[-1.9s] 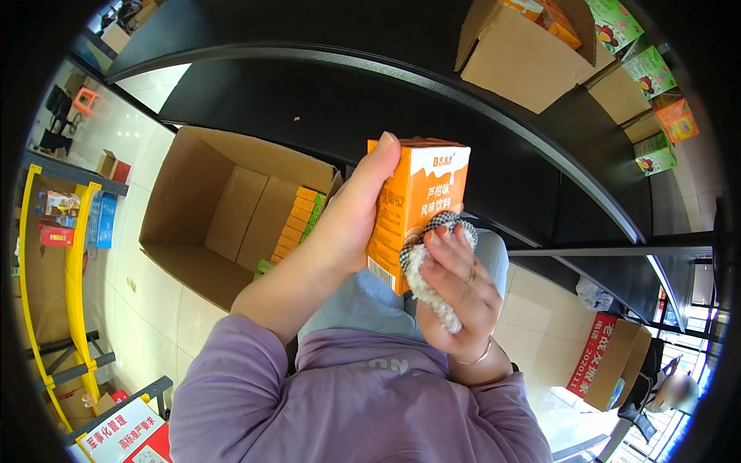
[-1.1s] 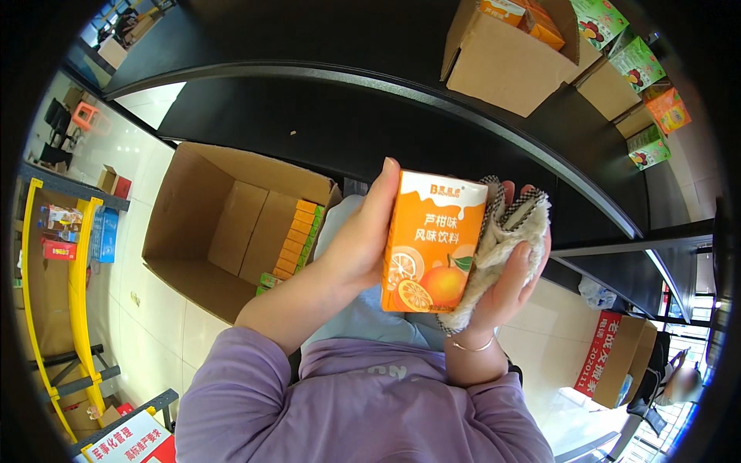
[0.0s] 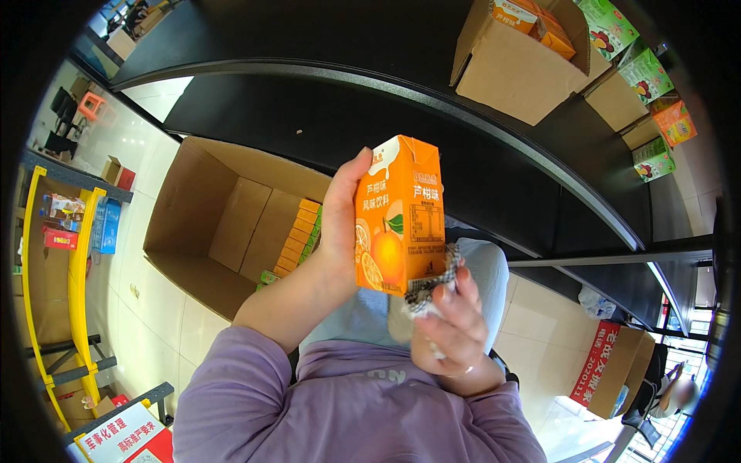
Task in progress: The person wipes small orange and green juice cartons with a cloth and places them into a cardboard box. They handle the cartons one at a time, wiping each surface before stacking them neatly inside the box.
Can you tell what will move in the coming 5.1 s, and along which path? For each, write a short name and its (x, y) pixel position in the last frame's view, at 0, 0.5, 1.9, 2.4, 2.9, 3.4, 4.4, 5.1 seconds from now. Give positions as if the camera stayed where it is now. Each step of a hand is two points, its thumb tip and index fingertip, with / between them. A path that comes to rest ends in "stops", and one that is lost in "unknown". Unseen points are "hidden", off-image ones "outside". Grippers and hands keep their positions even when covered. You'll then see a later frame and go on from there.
orange juice carton: (399, 215) (403, 212) (441, 228) (454, 231) (458, 236) (458, 244) (449, 237) (453, 239)
white cloth with checkered trim: (428, 295) (384, 293) (464, 270) (440, 302) (429, 311) (429, 315) hidden (467, 278)
left hand: (356, 148)/(421, 157) (362, 150)/(423, 157) (430, 220)/(432, 182) (452, 244)/(440, 184) (454, 254)/(435, 180) (453, 265)/(440, 192) (455, 263)/(438, 198) (463, 272)/(457, 203)
right hand: (409, 315)/(402, 314) (379, 304)/(368, 306) (429, 273)/(479, 206) (463, 265)/(462, 209) (473, 273)/(460, 210) (469, 266)/(457, 217) (423, 284)/(464, 223) (408, 276)/(483, 240)

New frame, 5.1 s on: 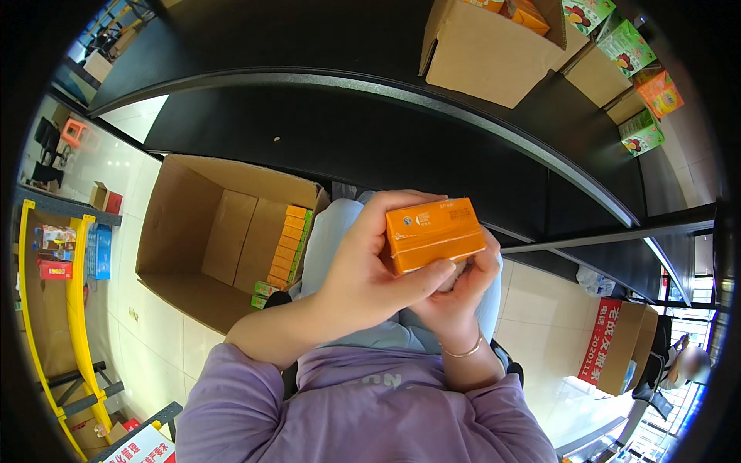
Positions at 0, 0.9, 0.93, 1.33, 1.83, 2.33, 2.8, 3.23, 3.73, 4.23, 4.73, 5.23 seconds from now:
orange juice carton: (434, 237) (422, 272) (420, 272) (429, 262) (470, 228) (552, 9) outside (475, 3) (474, 17) (478, 15) (485, 20) hidden
white cloth with checkered trim: (454, 275) (480, 283) (480, 284) (495, 274) (566, 243) (654, 54) (575, 1) (536, 7) (545, 4) outside (575, 87) (561, 98)
left hand: (447, 272)/(434, 200) (420, 316)/(437, 236) (420, 314)/(436, 235) (436, 313)/(447, 231) (466, 253)/(510, 187) unknown
right hand: (393, 279)/(467, 235) (434, 299)/(464, 243) (433, 300)/(463, 244) (445, 295)/(472, 243) (504, 264)/(538, 204) unknown

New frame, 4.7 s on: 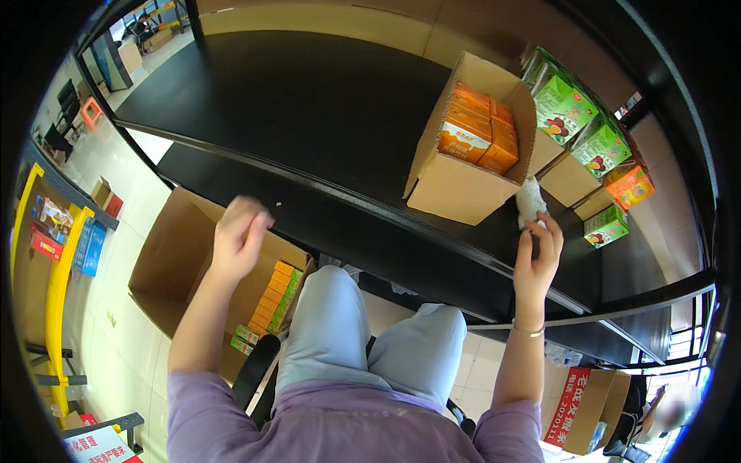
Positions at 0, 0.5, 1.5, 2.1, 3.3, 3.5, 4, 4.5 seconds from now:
orange juice carton: hidden (265, 351) (265, 351) (265, 351) (269, 342) (270, 331) (285, 301) (274, 288)
orange juice carton: hidden (272, 339) (272, 339) (272, 339) (272, 339) (281, 323) (297, 287) (284, 282)
left hand: (265, 216)/(266, 224) (265, 359)/(263, 361) (266, 357)/(266, 365) (280, 361)/(271, 372) (280, 349)/(274, 357) (283, 338)/(280, 344) (296, 303)/(295, 306) (287, 296)/(288, 293)
right hand: (527, 235)/(529, 227) (364, 314)/(360, 309) (268, 345)/(270, 340) (290, 337)/(290, 332) (300, 328)/(301, 323) (296, 326)/(297, 321) (301, 306)/(304, 303) (289, 302)/(291, 287)

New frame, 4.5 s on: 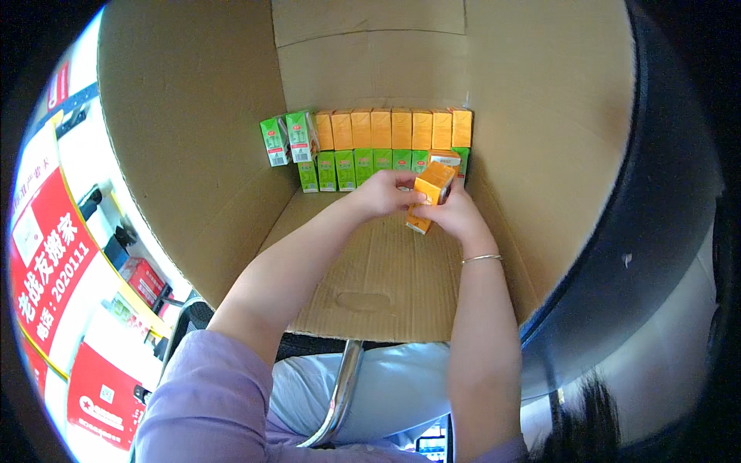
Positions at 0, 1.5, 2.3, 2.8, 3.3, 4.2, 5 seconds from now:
orange juice carton: (430, 196) outside outside outside outside outside outside
left hand: (423, 200)/(427, 184) outside outside outside outside outside outside
right hand: (413, 211)/(439, 176) outside outside outside outside outside outside

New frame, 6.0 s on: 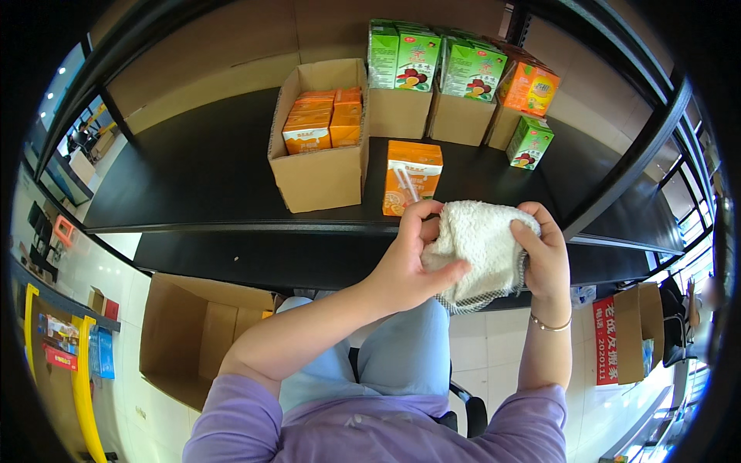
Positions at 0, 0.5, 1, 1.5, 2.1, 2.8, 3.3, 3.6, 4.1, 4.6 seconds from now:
white cloth with checkered trim: (480, 252) (397, 251) (383, 258) (429, 315) (464, 182) (393, 295) (326, 336) (324, 326) (248, 331) (266, 338)
orange juice carton: (412, 178) (412, 178) (412, 178) (412, 178) (417, 176) (382, 297) (345, 347) (337, 346) (317, 350) (318, 347)
left hand: (465, 263)/(447, 209) (386, 234)/(388, 198) (389, 247)/(393, 232) (411, 267)/(429, 245) (426, 203)/(388, 156) (386, 321)/(354, 276) (368, 369)/(321, 327) (350, 368)/(324, 333) (349, 374)/(321, 321) (342, 380)/(320, 327)
right hand: (513, 224)/(515, 211) (438, 246)/(433, 227) (403, 282)/(402, 256) (445, 297)/(429, 289) (476, 181)/(470, 165) (416, 308)/(419, 259) (388, 361)/(382, 307) (382, 334)/(365, 299) (306, 380)/(309, 335) (359, 362)/(345, 371)

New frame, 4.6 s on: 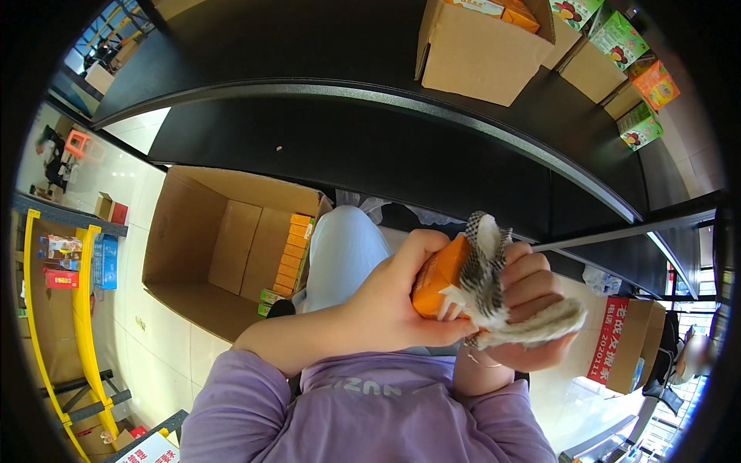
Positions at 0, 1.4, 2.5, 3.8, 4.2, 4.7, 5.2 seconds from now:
white cloth with checkered trim: (498, 289) (489, 241) (431, 286) (475, 257) (443, 298) (434, 329) (470, 304)
orange juice carton: (446, 284) (430, 283) (436, 232) (418, 279) (417, 260) (417, 259) (424, 273)
left hand: (465, 333)/(452, 254) (446, 245)/(437, 244) (391, 182)/(430, 193) (407, 200)/(460, 216) (380, 182)/(451, 206) (362, 181)/(439, 201) (362, 192)/(442, 201)
right hand: (552, 323)/(502, 329) (484, 261)/(482, 216) (421, 340)/(409, 307) (480, 304)/(450, 257) (464, 349)/(422, 319) (446, 387)/(410, 358) (474, 323)/(451, 281)

